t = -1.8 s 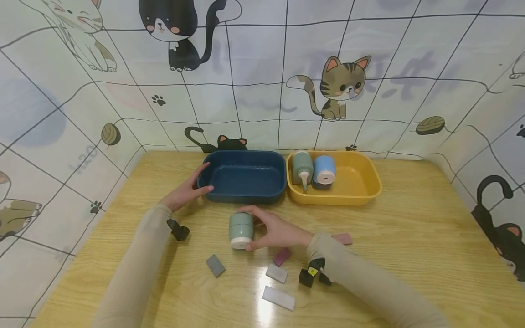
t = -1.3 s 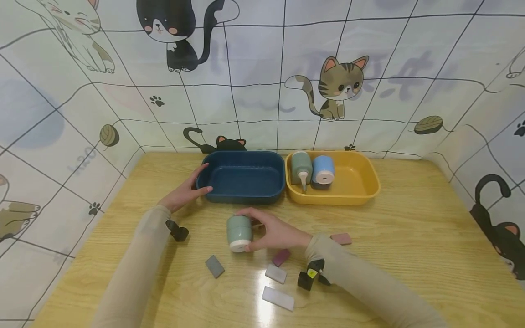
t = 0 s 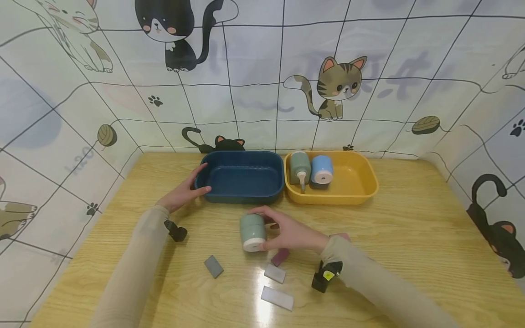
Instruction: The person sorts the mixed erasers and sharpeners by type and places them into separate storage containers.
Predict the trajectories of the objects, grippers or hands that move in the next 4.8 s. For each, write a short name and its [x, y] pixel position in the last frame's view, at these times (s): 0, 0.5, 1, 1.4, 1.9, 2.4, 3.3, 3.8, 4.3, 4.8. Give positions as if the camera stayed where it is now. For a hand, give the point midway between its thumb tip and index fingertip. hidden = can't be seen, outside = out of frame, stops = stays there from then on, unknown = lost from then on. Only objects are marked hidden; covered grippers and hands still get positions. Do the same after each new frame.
gray-green cylindrical pencil sharpener: [253, 232] [261, 229] [272, 224] [280, 218] [290, 212] [301, 207] [322, 198] [332, 192] [343, 184] [349, 178]
right hand: [256, 229] [265, 226] [277, 222] [286, 216] [295, 209] [307, 205] [328, 195] [338, 189] [348, 181] [356, 174]

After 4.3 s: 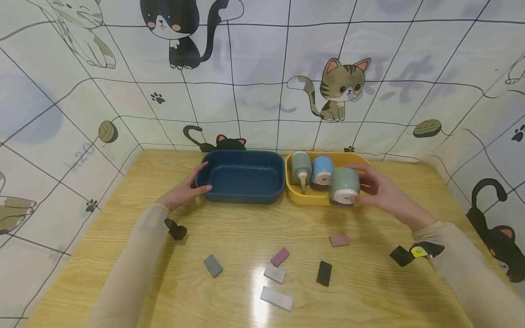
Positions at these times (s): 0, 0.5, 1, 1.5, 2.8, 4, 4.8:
gray-green cylindrical pencil sharpener: [345, 185] [350, 180] [353, 174] [352, 174] [347, 181] stops
right hand: [350, 182] [358, 176] [361, 169] [359, 169] [355, 177] [356, 189] [349, 203]

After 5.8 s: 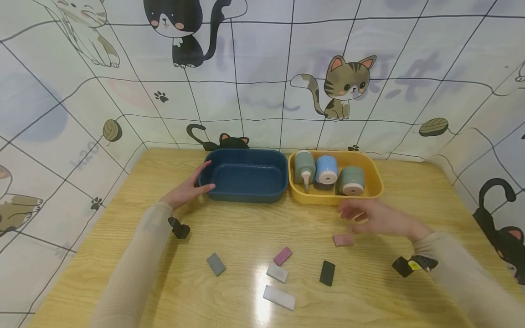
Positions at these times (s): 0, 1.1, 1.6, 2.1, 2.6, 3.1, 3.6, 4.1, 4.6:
pink eraser: [343, 240] [343, 240] [339, 240] [336, 240] [334, 235] [329, 231] [322, 225] [311, 214] [305, 206]
right hand: [347, 222] [342, 240] [339, 242] [336, 242] [333, 239] [329, 234] [322, 227] [312, 217] [304, 208]

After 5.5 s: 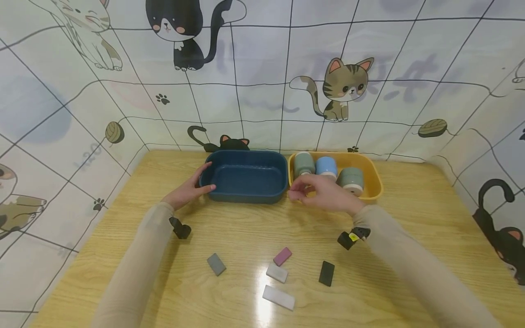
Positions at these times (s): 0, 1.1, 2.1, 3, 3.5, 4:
pink eraser: [295, 195] [277, 187] [269, 177] [266, 180] [258, 184] [258, 188]
right hand: [297, 196] [279, 187] [269, 179] [266, 180] [258, 184] [259, 183]

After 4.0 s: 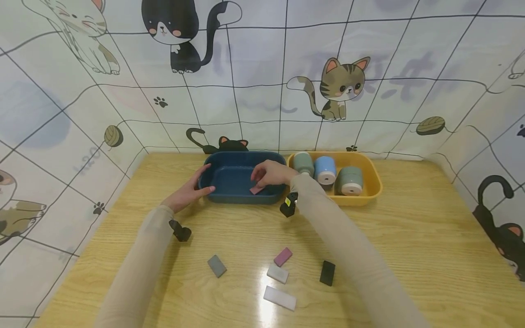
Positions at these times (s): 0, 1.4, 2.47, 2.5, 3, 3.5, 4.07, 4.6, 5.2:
right hand: [258, 183] [262, 182] [272, 183] [272, 184] [277, 185] [279, 189] [279, 200] [283, 211] [288, 227]

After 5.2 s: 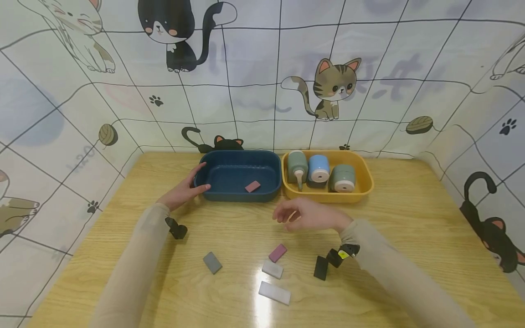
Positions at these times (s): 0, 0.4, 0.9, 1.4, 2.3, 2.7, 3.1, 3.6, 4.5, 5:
right hand: [283, 224] [284, 232] [284, 240] [280, 252] [279, 258] [278, 258] [278, 257] [277, 255] [273, 249] [274, 247]

